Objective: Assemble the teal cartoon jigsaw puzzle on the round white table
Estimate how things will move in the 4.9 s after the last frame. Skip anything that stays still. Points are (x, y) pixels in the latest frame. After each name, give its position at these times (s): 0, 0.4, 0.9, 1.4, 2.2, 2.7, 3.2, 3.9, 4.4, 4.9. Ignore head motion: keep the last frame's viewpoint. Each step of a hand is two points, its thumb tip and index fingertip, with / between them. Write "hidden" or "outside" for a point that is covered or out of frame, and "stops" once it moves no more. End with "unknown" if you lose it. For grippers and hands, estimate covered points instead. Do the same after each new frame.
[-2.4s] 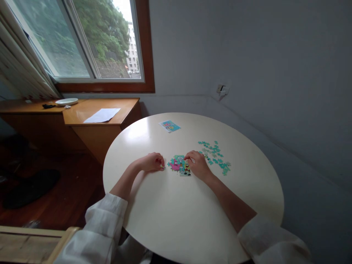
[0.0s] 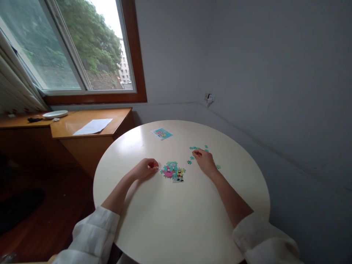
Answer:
multicolored jigsaw piece: (157, 168) (155, 165) (154, 161) (153, 160) (153, 161) (154, 161) (154, 161) (154, 161) (154, 160) (153, 159)
teal and yellow jigsaw piece: hidden hidden hidden (199, 158) (195, 166) (194, 170) stops
left hand: (158, 169)/(156, 170) (158, 163)/(157, 164) (154, 159)/(155, 158) (155, 158)/(155, 159) (156, 159)/(155, 161) (156, 160)/(155, 161) (157, 160)/(156, 161) (157, 160)/(156, 162) (156, 159)/(156, 162) (154, 159)/(155, 161)
right hand: (193, 155)/(192, 154) (193, 154)/(190, 150) (200, 146)/(199, 145) (198, 156)/(198, 156) (195, 165)/(195, 164) (194, 157)/(192, 160) (193, 164)/(193, 165) (193, 161)/(195, 162) (210, 154)/(206, 151) (203, 154)/(199, 151)

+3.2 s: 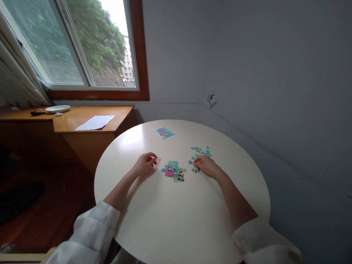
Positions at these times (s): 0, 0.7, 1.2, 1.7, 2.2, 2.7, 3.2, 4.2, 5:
right hand: (194, 164)/(194, 166) (194, 162)/(196, 162) (211, 155)/(207, 152) (204, 155)/(200, 151) (197, 154)/(195, 151) (195, 155)/(193, 159) (196, 157)/(194, 157) stops

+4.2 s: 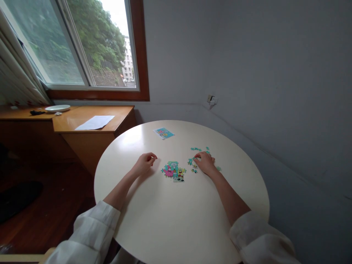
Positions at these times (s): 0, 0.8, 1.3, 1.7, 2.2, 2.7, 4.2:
right hand: (195, 159)/(195, 158) (194, 159)/(194, 159) (194, 159)/(194, 157) (194, 159)/(194, 159) (193, 160)/(193, 159) (209, 148)/(208, 148) (211, 154)/(209, 151)

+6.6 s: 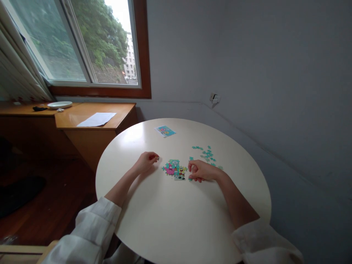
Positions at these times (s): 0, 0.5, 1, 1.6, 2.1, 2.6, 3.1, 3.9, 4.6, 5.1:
multicolored jigsaw piece: (158, 159) (157, 157) (158, 158) (160, 160) (163, 162) (166, 165) (167, 167) (168, 170) stops
left hand: (157, 158)/(159, 159) (156, 157)/(159, 158) (155, 158)/(159, 156) (162, 158)/(159, 159) (164, 162)/(162, 162) (171, 168)/(167, 166) (171, 168)/(167, 166) (170, 172)/(169, 169) (169, 171)/(169, 169) (166, 170)/(169, 171)
right hand: (189, 178)/(191, 172) (186, 169)/(193, 168) (186, 165)/(191, 165) (186, 164)/(191, 165) (181, 164)/(180, 163) (172, 172)/(168, 165) (171, 173)/(171, 169) (172, 177)/(172, 171) (172, 176)/(171, 169) (175, 171)/(173, 165)

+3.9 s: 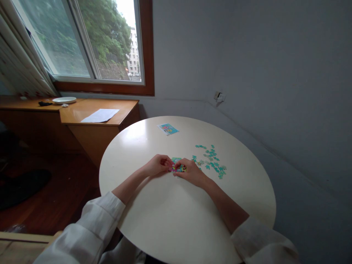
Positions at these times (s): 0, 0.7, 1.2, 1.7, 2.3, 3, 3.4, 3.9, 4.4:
multicolored jigsaw piece: (171, 168) (171, 168) (170, 169) (172, 173) stops
right hand: (174, 175)/(174, 169) (174, 174)/(174, 166) (178, 169)/(176, 163) (177, 169)/(176, 165) (176, 179)/(173, 175) (174, 178)/(176, 178) (174, 179)/(173, 175) stops

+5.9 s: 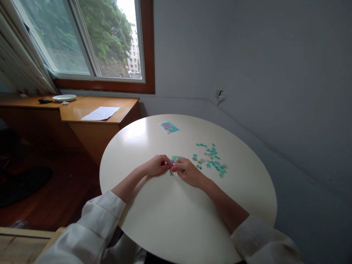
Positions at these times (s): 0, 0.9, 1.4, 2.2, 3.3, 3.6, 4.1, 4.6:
left hand: (167, 166)/(171, 170) (167, 166)/(171, 169) (167, 166)/(171, 169) (168, 164)/(172, 165) (166, 158)/(166, 159) (160, 154)/(160, 155) (158, 154)/(156, 154) (158, 155)/(157, 155)
right hand: (176, 169)/(171, 173) (178, 165)/(172, 162) (179, 165)/(171, 161) (177, 167)/(171, 173) (193, 153)/(188, 152) (200, 154)/(195, 152) (202, 158)/(200, 159) (198, 162)/(200, 161)

